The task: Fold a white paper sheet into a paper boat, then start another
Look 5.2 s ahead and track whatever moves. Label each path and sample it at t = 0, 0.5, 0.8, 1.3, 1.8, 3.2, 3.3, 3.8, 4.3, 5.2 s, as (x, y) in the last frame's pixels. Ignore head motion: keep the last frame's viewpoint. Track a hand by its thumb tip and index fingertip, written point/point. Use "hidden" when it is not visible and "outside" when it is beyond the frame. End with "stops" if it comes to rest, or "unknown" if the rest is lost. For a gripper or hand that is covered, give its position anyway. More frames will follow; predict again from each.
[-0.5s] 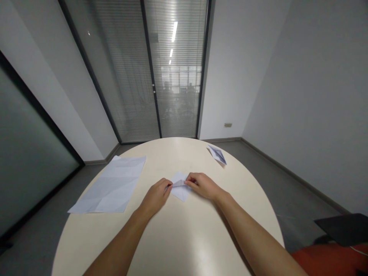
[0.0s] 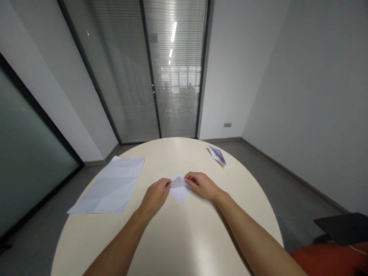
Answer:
left hand: (169, 185)/(172, 184) (168, 187)/(173, 177) (169, 187)/(174, 176) (169, 188)/(177, 183) (169, 189)/(178, 184) (173, 189)/(178, 183) (174, 190)/(178, 183) (173, 192)/(176, 183) stops
right hand: (186, 181)/(185, 182) (186, 179)/(184, 179) (186, 179)/(183, 178) (185, 179)/(183, 178) (185, 180)/(181, 179) (184, 186)/(180, 185) (184, 186)/(181, 186) (182, 188)/(178, 187) (183, 188)/(178, 186) (187, 182)/(186, 181)

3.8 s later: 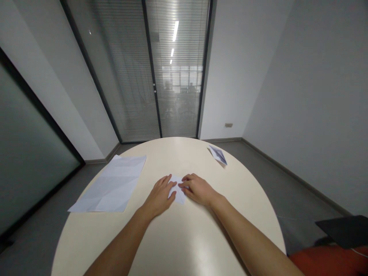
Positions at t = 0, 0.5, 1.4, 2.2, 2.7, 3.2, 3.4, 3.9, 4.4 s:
small folded white paper: (179, 189) (179, 189) (181, 189) (181, 189) (182, 189) (181, 189) (181, 188) (179, 180) (178, 175)
left hand: (174, 192)/(177, 183) (174, 191)/(175, 180) (173, 190)/(175, 183) (172, 189)/(176, 182) (171, 189)/(175, 181) (171, 189)/(177, 183) (174, 190)/(178, 184) (172, 188)/(175, 181) (166, 178)/(166, 176)
right hand: (183, 189)/(178, 187) (184, 188)/(179, 187) (188, 182)/(187, 181) (189, 180)/(186, 176) (194, 180)/(183, 177) (193, 179)/(184, 179) (193, 179)/(185, 179) (195, 176)/(189, 174) (191, 171)/(188, 170)

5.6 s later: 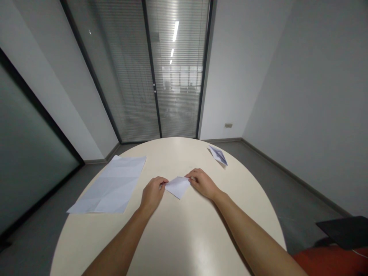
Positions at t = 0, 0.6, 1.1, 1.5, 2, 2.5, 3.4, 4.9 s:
left hand: (163, 184)/(168, 183) (163, 188)/(168, 188) (174, 190)/(171, 186) (173, 190)/(175, 189) (175, 193)/(175, 189) (176, 193)/(175, 189) (175, 193)/(179, 185) (173, 194)/(180, 184)
right hand: (190, 180)/(184, 179) (193, 183)/(185, 184) (186, 186)/(183, 184) (181, 193)/(177, 188) (182, 191)/(176, 186) (181, 193)/(177, 186) (190, 189)/(186, 190) (190, 188)/(188, 190)

